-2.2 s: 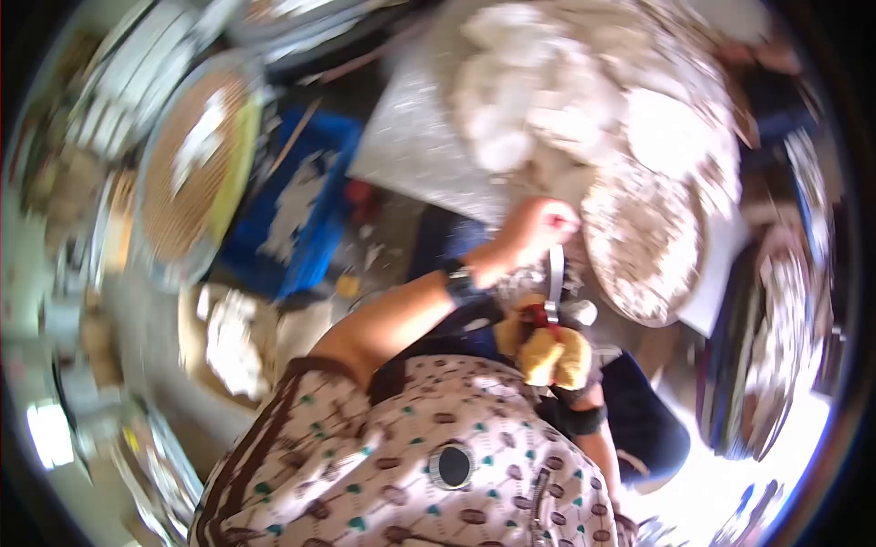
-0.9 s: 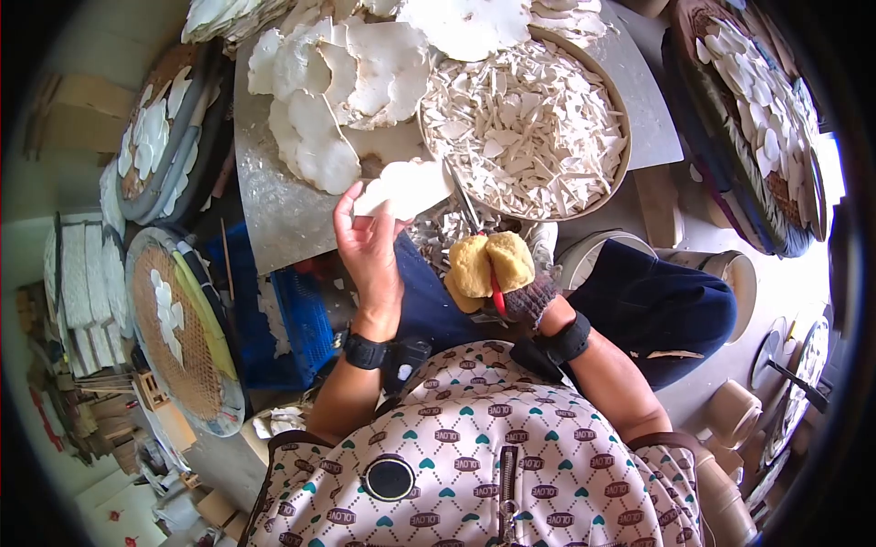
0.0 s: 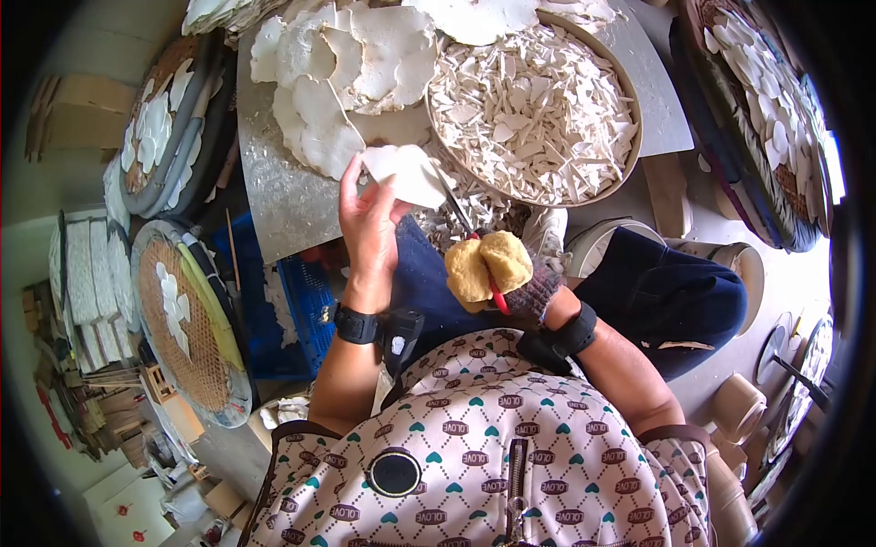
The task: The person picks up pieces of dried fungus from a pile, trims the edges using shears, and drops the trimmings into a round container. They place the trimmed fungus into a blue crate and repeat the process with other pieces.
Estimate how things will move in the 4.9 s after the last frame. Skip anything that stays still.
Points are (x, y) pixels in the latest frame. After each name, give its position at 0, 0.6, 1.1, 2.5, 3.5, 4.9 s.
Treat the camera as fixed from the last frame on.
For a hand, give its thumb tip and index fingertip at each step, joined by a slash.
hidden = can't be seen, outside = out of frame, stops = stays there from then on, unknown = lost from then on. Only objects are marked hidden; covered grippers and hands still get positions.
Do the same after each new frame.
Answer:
shears with yellow padded red handles: (476, 241) (481, 233) (483, 230) (493, 235) (492, 263) hidden
oblong white dried fungus slice: (404, 175) (417, 183) (429, 188) (435, 217) outside hidden
left hand: (395, 182)/(368, 155) (406, 187)/(381, 156) (419, 188)/(408, 154) (431, 212)/(437, 181) (500, 1)/outside outside
right hand: (474, 256)/(454, 264) (482, 245)/(459, 253) (481, 245)/(461, 256) (481, 271)/(470, 261) (490, 283)/(488, 273) (534, 206)/(527, 207)

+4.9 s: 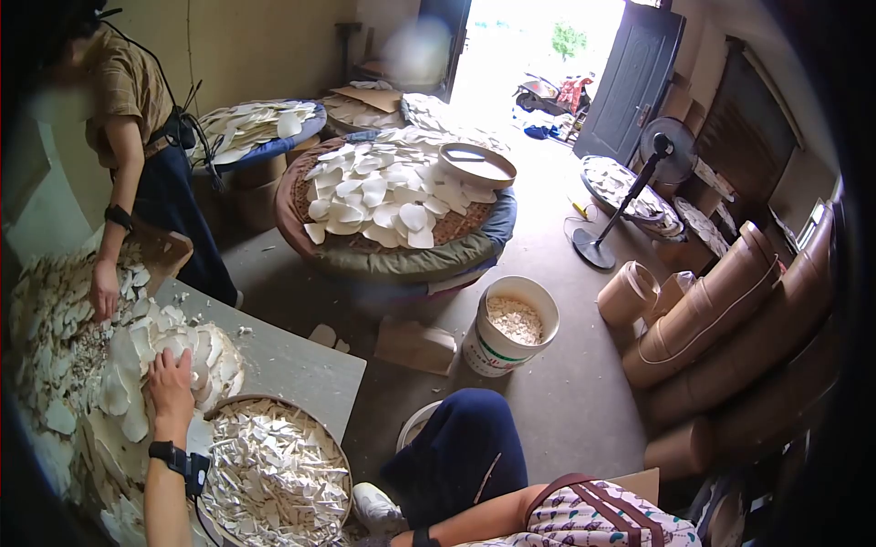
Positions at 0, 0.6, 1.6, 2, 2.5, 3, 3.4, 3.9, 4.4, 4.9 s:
small white dried fungus piece: hidden (168, 350) outside outside outside outside outside outside outside outside
rounded white fungus slice with brown edge: hidden (189, 370) outside outside stops
left hand: (181, 374)/(183, 355) (168, 387)/(170, 364) outside outside outside outside outside outside outside outside
right hand: (330, 536)/(330, 536) outside outside outside outside outside outside outside outside outside

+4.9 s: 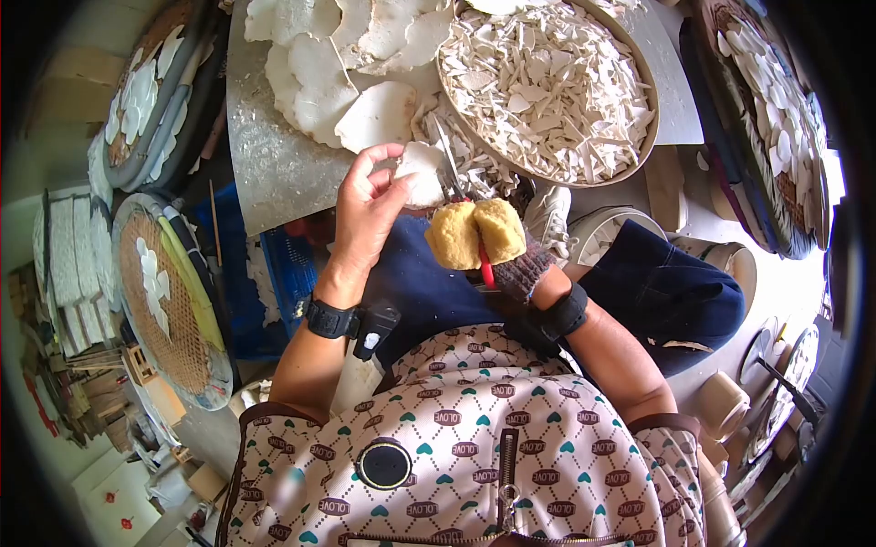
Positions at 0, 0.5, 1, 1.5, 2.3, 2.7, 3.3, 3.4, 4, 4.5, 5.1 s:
shears with yellow padded red handles: (465, 205) (472, 216) (465, 219) (465, 223) (465, 217) (467, 219) (457, 247) (452, 264) (440, 299) (452, 279) (450, 287)
small white dried fungus piece: (420, 174) (409, 162) (405, 159) (411, 172) (411, 166) (413, 163) (370, 198) (248, 224) hidden hidden hidden
rounded white fungus slice with brown edge: (378, 116) (378, 116) (378, 116) (378, 116) (378, 116) (378, 116) (378, 116) (378, 116) (365, 129) (315, 162) hidden
left hand: (413, 177)/(404, 150) (402, 165)/(396, 143) (398, 160)/(382, 134) (403, 167)/(400, 143) (406, 163)/(398, 148) (411, 159)/(406, 147) (361, 190)/(365, 180) (244, 217)/(240, 207) (343, 137)/(344, 131) (300, 175)/(297, 155) (228, 293)/(228, 277)
right hand: (459, 232)/(443, 226) (466, 235)/(455, 233) (454, 253)/(444, 238) (454, 257)/(448, 247) (469, 232)/(451, 228) (454, 255)/(446, 242) (456, 289)/(453, 260) (461, 300)/(452, 276) (460, 334)/(443, 303) (467, 322)/(450, 287) (466, 326)/(450, 301)

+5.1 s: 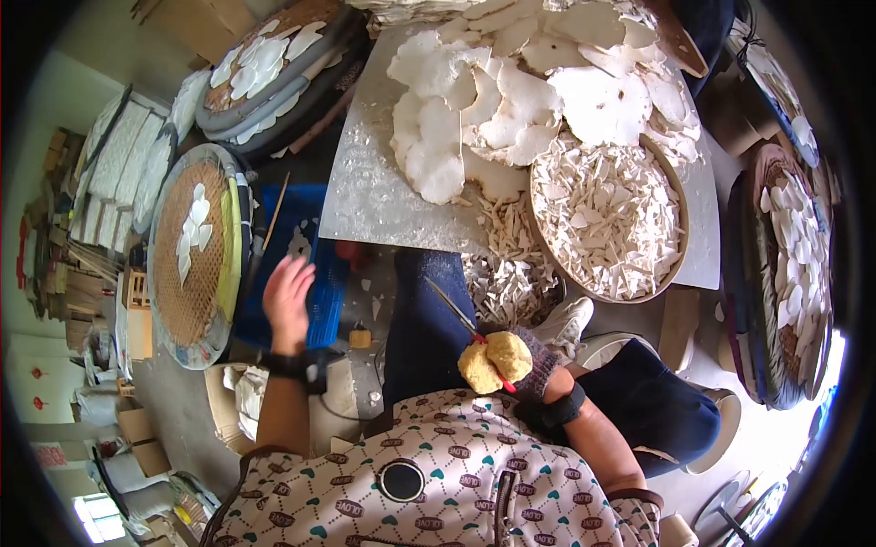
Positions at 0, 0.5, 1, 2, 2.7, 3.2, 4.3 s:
shears with yellow padded red handles: (482, 341) (492, 344) (503, 314) (526, 265) (520, 261) (502, 276) (493, 296)
large elongated white fungus slice: (438, 150) (435, 152) (471, 167) (519, 216) (483, 230) (461, 219) (452, 215)
left hand: (289, 271)/(292, 258) (435, 124)/(421, 110) (443, 196)/(431, 166) (492, 222)/(492, 194) (478, 233)/(480, 203) (451, 218)/(445, 192) (451, 228)/(460, 224)
right hand: (483, 376)/(477, 352) (490, 379)/(488, 354) (514, 324)/(496, 319) (522, 277)/(503, 279) (511, 279)/(498, 276) (489, 303)/(479, 291) (483, 327)/(474, 307)

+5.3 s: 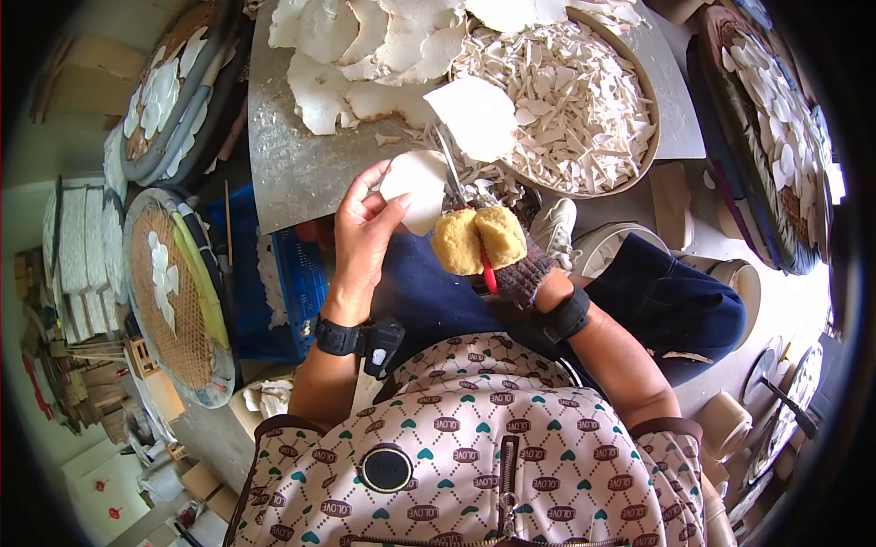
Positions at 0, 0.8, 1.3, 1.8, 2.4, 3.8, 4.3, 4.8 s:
shears with yellow padded red handles: (468, 212) (468, 224) (465, 219) (466, 226) (468, 230) (481, 277) (473, 282) (470, 283)
large elongated white fungus slice: (415, 190) (401, 178) (409, 184) (397, 180) (402, 189) hidden hidden hidden
broad white fungus piece with one straight edge: (474, 118) (474, 118) (474, 118) (474, 118) (474, 118) (474, 118) (454, 113) (295, 222)
left hand: (409, 198)/(391, 165) (394, 181)/(385, 154) (400, 188)/(393, 159) (388, 178)/(382, 158) (395, 180)/(395, 161) (427, 90)/(419, 101) (403, 126)/(428, 113) (283, 252)/(284, 242)
right hand: (457, 245)/(450, 233) (466, 247)/(454, 238) (463, 242)/(449, 242) (462, 256)/(449, 243) (468, 251)/(452, 245) (487, 306)/(484, 292) (485, 311)/(478, 294) (483, 314)/(472, 293)

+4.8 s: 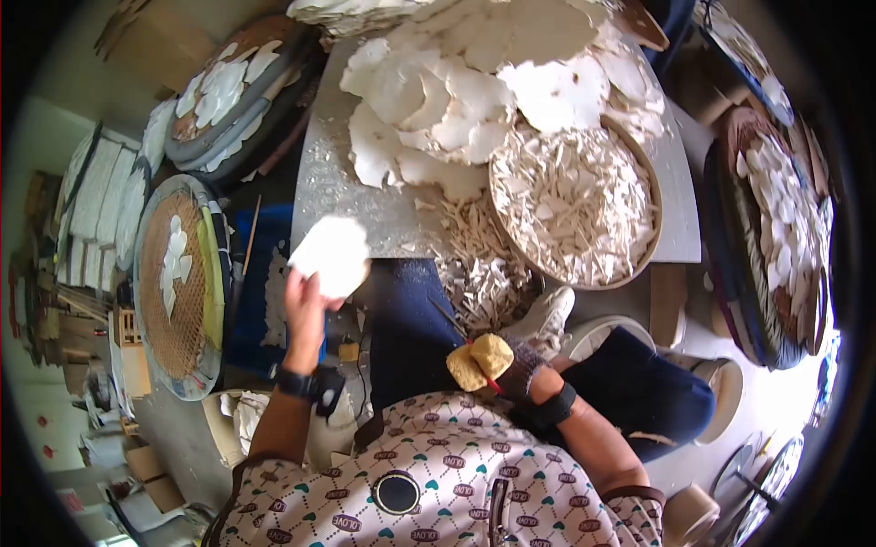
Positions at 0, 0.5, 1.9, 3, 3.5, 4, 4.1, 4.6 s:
shears with yellow padded red handles: (469, 345) (461, 345) (473, 344) (477, 305) (534, 314) (505, 289) (500, 288) (488, 285)
lobed white fungus slice: (374, 148) (374, 148) (378, 182) hidden hidden (378, 177) stops
pointed white fungus piece: hidden hidden hidden (429, 150) (453, 199) (451, 232) (453, 236) (447, 248)
left hand: (314, 279)/(316, 270) (280, 234)/(283, 220) (345, 155)/(350, 149) (399, 151)/(410, 141) (444, 209)/(441, 187) (449, 243)/(442, 219) (449, 245)/(443, 222) (441, 251)/(443, 225)
right hand: (475, 373)/(469, 353) (469, 378)/(462, 355) (478, 373)/(470, 352) (464, 309)/(461, 309) (516, 332)/(512, 318) (500, 310)/(489, 298) (488, 309)/(480, 294) (475, 311)/(464, 303)

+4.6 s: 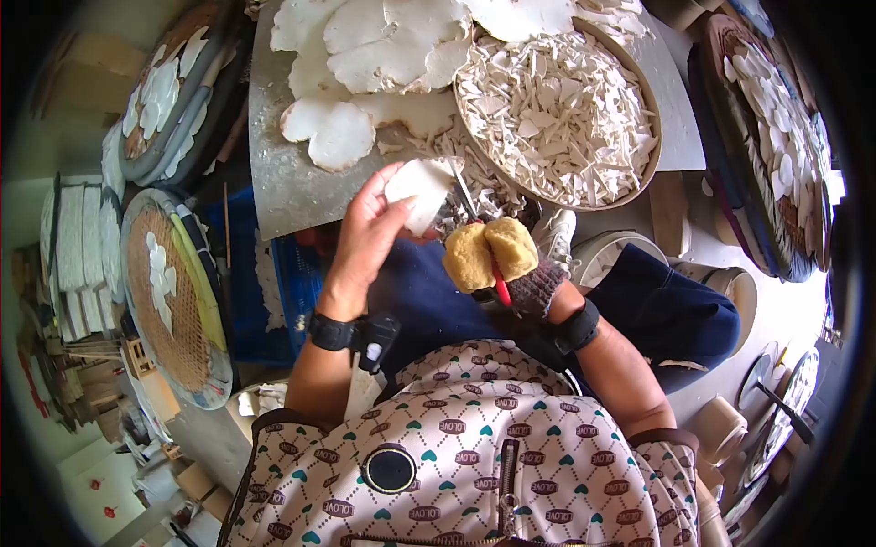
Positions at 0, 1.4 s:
pointed white fungus piece: (422, 191) (421, 171)
left hand: (415, 197)/(413, 166) (413, 172)/(401, 150)
right hand: (469, 257)/(455, 250) (477, 240)/(455, 241)

